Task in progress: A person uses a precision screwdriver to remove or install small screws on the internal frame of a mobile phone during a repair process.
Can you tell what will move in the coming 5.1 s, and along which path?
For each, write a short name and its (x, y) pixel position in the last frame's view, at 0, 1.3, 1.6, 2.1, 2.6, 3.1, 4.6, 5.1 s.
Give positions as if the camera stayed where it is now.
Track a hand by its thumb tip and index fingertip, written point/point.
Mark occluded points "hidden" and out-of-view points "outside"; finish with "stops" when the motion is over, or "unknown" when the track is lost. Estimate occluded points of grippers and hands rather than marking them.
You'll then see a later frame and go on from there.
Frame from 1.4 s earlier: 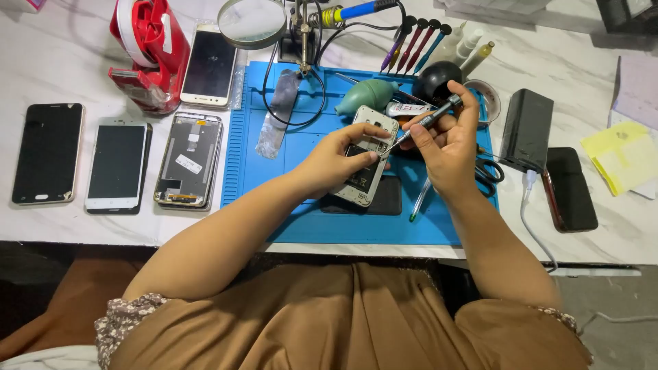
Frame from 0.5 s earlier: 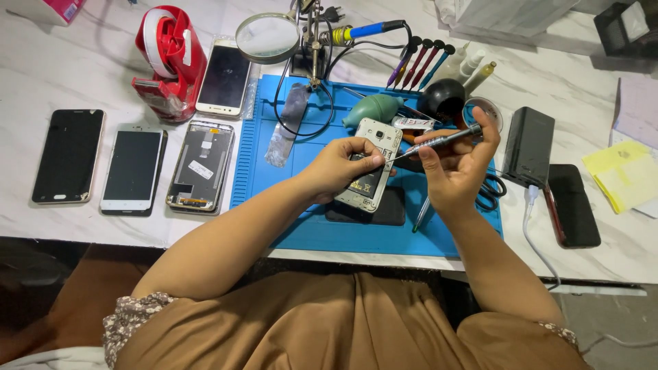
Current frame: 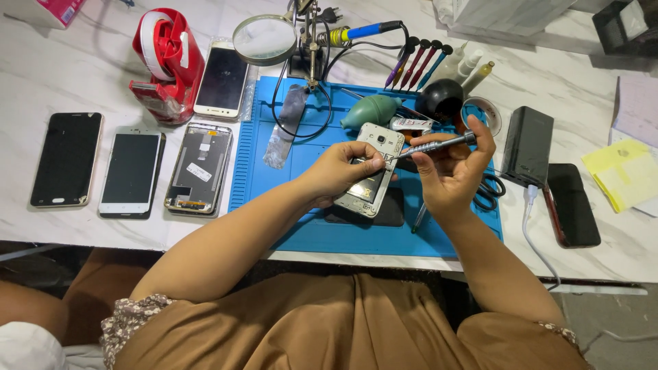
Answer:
white phone with exposed battery: (370, 170) (367, 165) (366, 166) (366, 166) (365, 166) (367, 169) (367, 186) (366, 185)
silver precision screwdriver: (439, 145) (432, 146) (426, 149) (426, 145) (426, 146) (435, 145) (423, 137) (423, 135)
left hand: (391, 162)/(390, 169) (372, 165)/(379, 117) (374, 169)/(373, 111) (371, 164)/(370, 111) (372, 164)/(365, 111) (378, 174)/(378, 113) (371, 164)/(378, 136) (379, 168)/(379, 137)
right hand: (417, 152)/(472, 118) (415, 152)/(462, 116) (407, 156)/(454, 118) (409, 152)/(455, 112) (410, 153)/(454, 112) (418, 150)/(468, 112) (414, 141)/(455, 104) (416, 140)/(451, 103)

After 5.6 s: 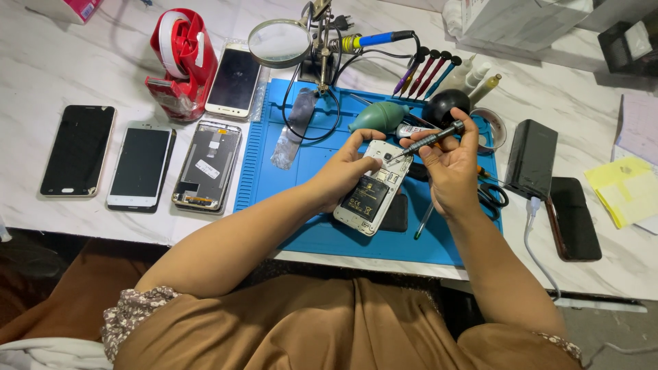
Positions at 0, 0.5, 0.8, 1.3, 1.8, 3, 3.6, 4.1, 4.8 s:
silver precision screwdriver: (429, 141) (426, 142) (425, 141) (433, 142) (431, 154) (418, 165) (415, 170) (413, 170) (420, 165)
left hand: (380, 165)/(387, 140) (380, 162)/(387, 142) (388, 170)/(389, 142) (391, 180)/(390, 149) (387, 177)/(386, 146) (387, 179)/(385, 147) (390, 181)/(387, 149) (387, 179)/(388, 150) (375, 173)/(385, 143)
right hand: (422, 147)/(455, 112) (420, 149)/(452, 110) (418, 149)/(453, 110) (427, 147)/(468, 110) (417, 164)/(468, 126) (407, 171)/(441, 142) (404, 179)/(419, 164) (408, 176)/(424, 151) (399, 168)/(424, 153)

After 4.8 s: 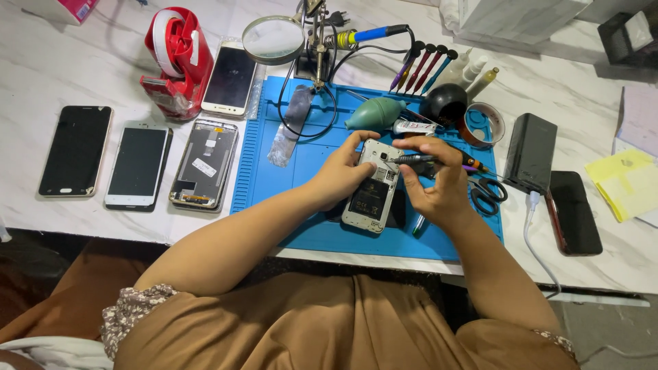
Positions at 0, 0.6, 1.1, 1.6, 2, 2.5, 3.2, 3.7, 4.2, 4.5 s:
white phone with exposed battery: (372, 186) (372, 189) (371, 192) (369, 191) (367, 190) (354, 153) (335, 135) (339, 139) (365, 167) (375, 183)
silver precision screwdriver: (415, 159) (415, 161) (413, 166) (409, 168) (409, 164) (445, 154) (379, 179) (377, 180) (441, 142) (458, 134)
left hand: (372, 169)/(381, 138) (365, 174)/(381, 143) (362, 175)/(383, 147) (363, 176)/(382, 146) (362, 175)/(385, 147) (354, 135)/(362, 103) (336, 108)/(334, 88) (341, 113)/(341, 91) (368, 155)/(370, 112) (375, 168)/(384, 129)
right hand: (395, 163)/(419, 147) (394, 165)/(418, 154) (391, 178)/(419, 161) (393, 175)/(411, 168) (389, 173)/(416, 158) (422, 159)/(474, 136) (374, 196)/(375, 157) (370, 197)/(374, 160) (421, 152)/(461, 120) (437, 134)/(481, 114)

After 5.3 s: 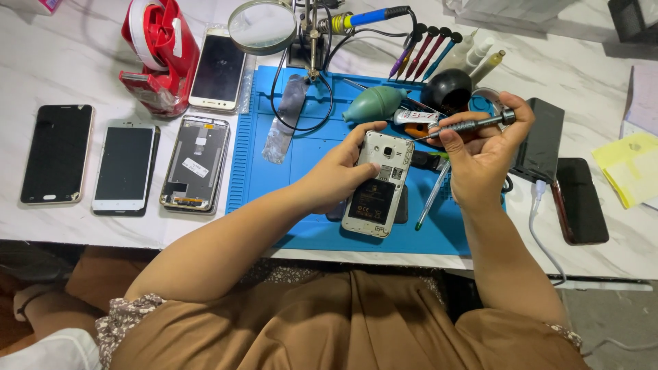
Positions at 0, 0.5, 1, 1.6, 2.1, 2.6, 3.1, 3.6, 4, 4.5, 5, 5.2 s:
white phone with exposed battery: (378, 184) (377, 183) (369, 189) (368, 194) stops
silver precision screwdriver: (468, 126) (467, 129) (453, 141) (451, 149) (452, 153) (452, 154) (451, 155) (452, 153) (453, 153) (452, 155) (448, 159) (446, 158)
left hand: (379, 167)/(386, 125) (376, 172)/(388, 127) (391, 164)/(384, 156) (394, 166)/(382, 164) (395, 166)/(383, 165) (395, 164)/(382, 164) (399, 163)/(385, 167) (395, 165)/(383, 167) stops
right hand: (443, 126)/(495, 102) (441, 132)/(506, 100) (427, 146)/(493, 111) (423, 157)/(491, 118) (421, 159)/(488, 126) (426, 161)/(494, 131) (423, 160)/(492, 130) (425, 159)/(495, 127) (426, 160)/(497, 128) (426, 162)/(495, 130) (421, 164)/(486, 132) (421, 163)/(482, 132)

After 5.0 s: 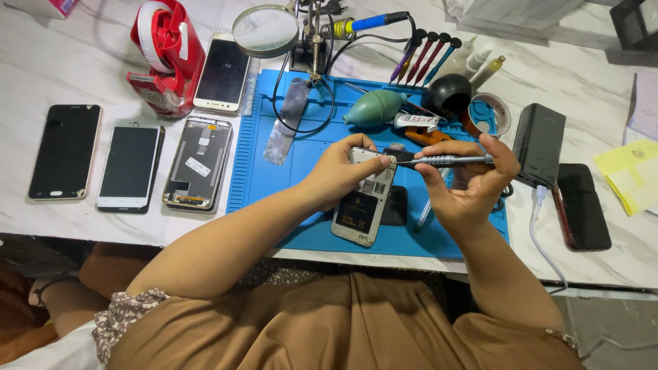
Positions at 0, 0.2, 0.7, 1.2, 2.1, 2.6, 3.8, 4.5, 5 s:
white phone with exposed battery: (364, 196) (365, 195) (366, 196) (372, 198) (369, 203) (368, 203) (353, 175) (323, 114) (328, 122)
silver precision screwdriver: (446, 160) (444, 159) (439, 158) (435, 161) (419, 167) (431, 166) (446, 159) (389, 177) (389, 175)
left hand: (393, 166)/(380, 166) (392, 166)/(384, 166) (392, 166)/(384, 167) (387, 170)/(381, 164) (373, 178)/(379, 164) (383, 180)/(379, 162) (371, 153)/(362, 122) (315, 90)/(311, 79) (324, 95)/(318, 89)
right hand: (419, 166)/(483, 134) (419, 164)/(479, 134) (416, 162)/(470, 134) (409, 158)/(449, 137) (403, 172)/(420, 162) (409, 171)/(445, 163) (419, 160)/(473, 144) (375, 198)/(383, 154) (374, 195)/(385, 151)

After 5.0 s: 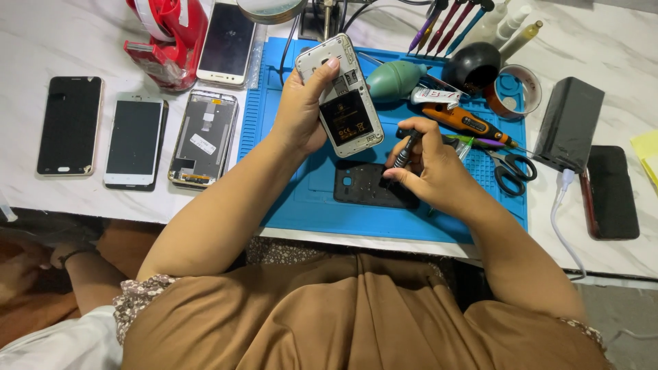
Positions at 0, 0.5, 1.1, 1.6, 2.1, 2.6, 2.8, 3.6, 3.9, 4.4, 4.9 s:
white phone with exposed battery: (340, 96) (350, 115) (388, 198) (388, 204) (388, 204) (388, 203) (388, 200) (388, 199) (387, 199) stops
silver precision screwdriver: (405, 154) (416, 151) (459, 124) (454, 122) (454, 120) (457, 122) (457, 123) (454, 122) (442, 144) (440, 159) (435, 153)
left hand: (336, 65)/(330, 58) (349, 79)/(360, 54) (395, 146)/(411, 160) (388, 125)/(422, 158) (388, 125)/(423, 158) (387, 122)/(423, 156) (386, 120)/(423, 152) (386, 119)/(423, 150) (384, 123)/(419, 152) (395, 139)/(422, 156) (386, 127)/(421, 151)
right hand: (387, 176)/(402, 128) (396, 172)/(415, 125) (439, 130)/(491, 85) (436, 126)/(486, 83) (433, 127)/(487, 82) (436, 130)/(495, 83) (433, 132)/(494, 83) (429, 131)/(488, 84) (420, 153)/(472, 121) (420, 165)/(461, 156) (411, 162)/(454, 154)

